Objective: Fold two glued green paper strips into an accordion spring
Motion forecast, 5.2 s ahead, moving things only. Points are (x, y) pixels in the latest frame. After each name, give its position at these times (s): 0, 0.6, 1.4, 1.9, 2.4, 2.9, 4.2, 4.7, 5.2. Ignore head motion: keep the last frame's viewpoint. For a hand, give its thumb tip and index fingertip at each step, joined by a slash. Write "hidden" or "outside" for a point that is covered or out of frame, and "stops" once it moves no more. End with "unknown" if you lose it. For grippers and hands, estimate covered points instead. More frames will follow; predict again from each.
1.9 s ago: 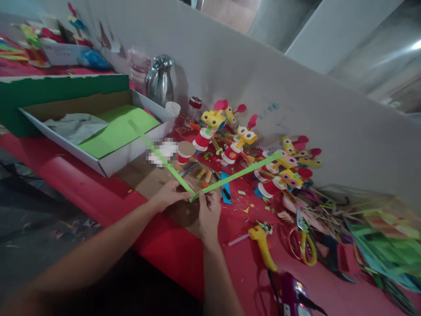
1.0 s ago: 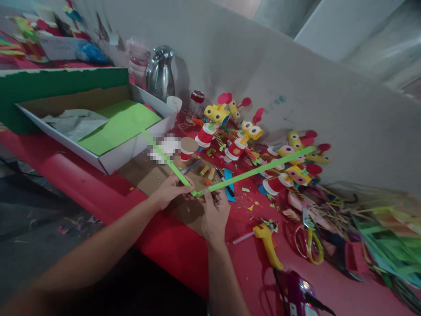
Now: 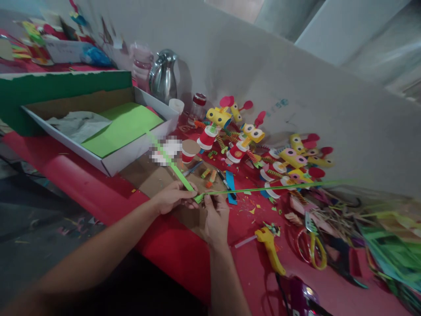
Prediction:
long green paper strip: (172, 164) (173, 164) (172, 165) (165, 167) (123, 204) (121, 190) (150, 189) (152, 190) (154, 189)
long green paper strip: (266, 189) (244, 175) (236, 160) (243, 157) (185, 190) stops
yellow hot glue gun: (269, 246) (269, 246) (269, 246) (269, 246) (269, 246) (269, 246) (216, 242) stops
left hand: (200, 194)/(198, 192) (198, 196)/(196, 191) (200, 199)/(198, 194) (197, 186)/(194, 187) (186, 187)/(188, 193) (190, 207)/(194, 209) (187, 215)/(190, 217) stops
right hand: (206, 194)/(204, 193) (202, 196)/(203, 188) (202, 195)/(203, 186) (209, 195)/(208, 186) (220, 218)/(213, 201) (269, 254)/(274, 236) (209, 249)/(208, 261) (207, 247)/(206, 249) (207, 247)/(206, 249)

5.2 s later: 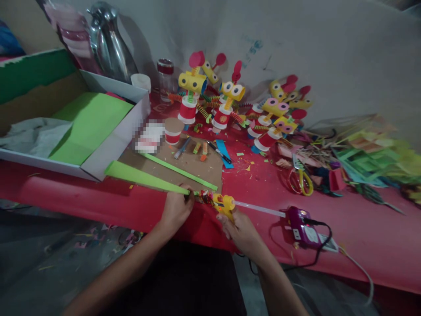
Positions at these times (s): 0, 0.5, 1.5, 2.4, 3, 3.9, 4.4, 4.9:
long green paper strip: (150, 180) (150, 180) (101, 204) (154, 130) (159, 130) (162, 135) stops
long green paper strip: (182, 171) (182, 171) (182, 171) (268, 114) (244, 114) (240, 117) (238, 114) (227, 123)
yellow hot glue gun: (223, 204) (223, 203) (257, 182) (261, 191) stops
left hand: (191, 192)/(194, 195) (192, 192)/(194, 196) (184, 186)/(185, 186) (204, 147)/(201, 148) (210, 155)/(208, 155) (213, 160)/(210, 156) (210, 160)/(207, 154) (210, 160)/(206, 155)
right hand: (217, 211)/(216, 214) (217, 210)/(215, 210) (246, 187)/(243, 179) (226, 149)/(226, 153) (217, 156)/(218, 159) (216, 156)/(217, 159) (216, 156)/(214, 157) (211, 161)/(210, 160)

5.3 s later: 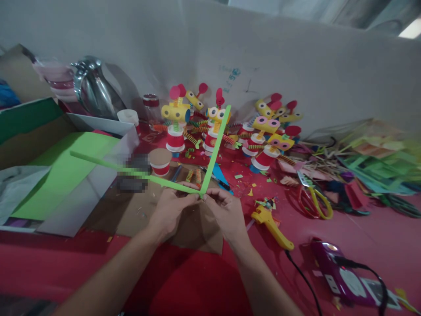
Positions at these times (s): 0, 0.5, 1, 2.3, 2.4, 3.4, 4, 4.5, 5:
long green paper strip: (138, 173) (144, 172) (140, 172) (258, 262) (293, 252) (249, 147) (232, 136) (317, 179) (112, 181)
long green paper strip: (216, 149) (221, 151) (218, 161) (222, 142) (214, 142) (144, 160) (139, 171) (106, 201) (226, 129)
right hand: (204, 196)/(202, 194) (202, 197)/(202, 195) (203, 196)/(204, 197) (198, 204)/(197, 196) (199, 201)/(198, 193) (205, 197)/(203, 196) stops

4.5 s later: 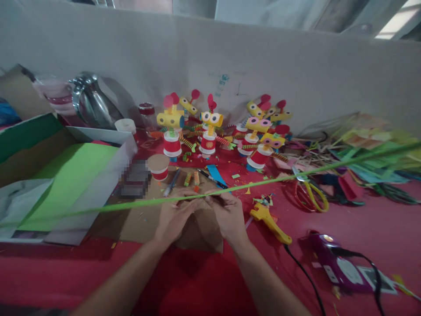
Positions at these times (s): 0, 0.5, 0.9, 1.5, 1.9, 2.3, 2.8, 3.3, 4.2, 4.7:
long green paper strip: (303, 174) (114, 189) (134, 188) (110, 209) (207, 260) (273, 214) (271, 199) (266, 179) (270, 164) (266, 166)
long green paper strip: (109, 208) (218, 133) (218, 136) (215, 139) (210, 125) (207, 135) (190, 134) (169, 151) (183, 147) (180, 151)
left hand: (200, 199)/(200, 197) (202, 199)/(202, 194) (199, 198)/(198, 194) (202, 200)/(198, 196) (200, 195)/(197, 198) (196, 192)/(197, 195) (198, 195)/(197, 194) (198, 196)/(199, 200) (171, 206)/(178, 206) (130, 206)/(128, 196)
right hand: (206, 197)/(205, 196) (203, 197)/(203, 196) (201, 197)/(202, 197) (201, 197)/(202, 197) (201, 196)/(199, 196) (200, 196)/(199, 190) (201, 197)/(203, 193) (200, 199)/(200, 196) (217, 190)/(216, 190) (219, 189)/(220, 189)

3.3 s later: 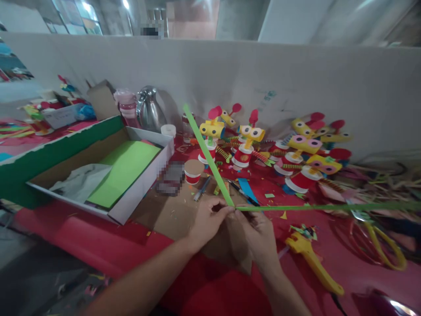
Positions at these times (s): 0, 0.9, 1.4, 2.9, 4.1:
long green paper strip: (322, 207) (328, 191) (324, 193) (274, 161) (245, 150)
long green paper strip: (209, 158) (223, 156) (221, 160) (189, 173) (328, 252)
left hand: (233, 207)/(232, 211) (205, 211)/(212, 213) (166, 201)/(164, 192) (231, 210)/(231, 210) (231, 207)/(228, 206)
right hand: (236, 210)/(235, 207) (255, 206)/(253, 205) (259, 205)/(258, 206) (236, 210)/(236, 208) (234, 209)/(233, 204)

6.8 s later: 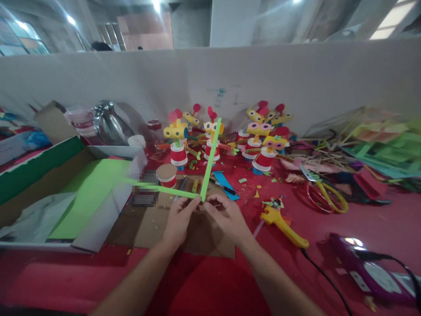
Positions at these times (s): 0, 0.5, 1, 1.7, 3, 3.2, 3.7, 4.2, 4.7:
long green paper strip: (160, 189) (162, 195) (157, 194) (119, 247) (259, 184) (263, 182) (245, 154) (234, 158) (222, 159)
long green paper strip: (211, 159) (218, 146) (216, 149) (212, 146) (181, 165) (172, 161) (151, 187) (155, 186) (147, 194)
left hand: (200, 199)/(201, 203) (204, 204)/(205, 202) (203, 204)/(203, 202) (204, 207)/(202, 203) (204, 202)/(203, 203) (205, 204)/(204, 205) (201, 204)/(198, 204) (208, 208)/(208, 212) (204, 203)/(206, 209)
right hand: (206, 203)/(203, 205) (207, 205)/(209, 213) (206, 204)/(205, 204) (205, 203)/(205, 202) (206, 203)/(204, 200) (205, 203)/(205, 204) stops

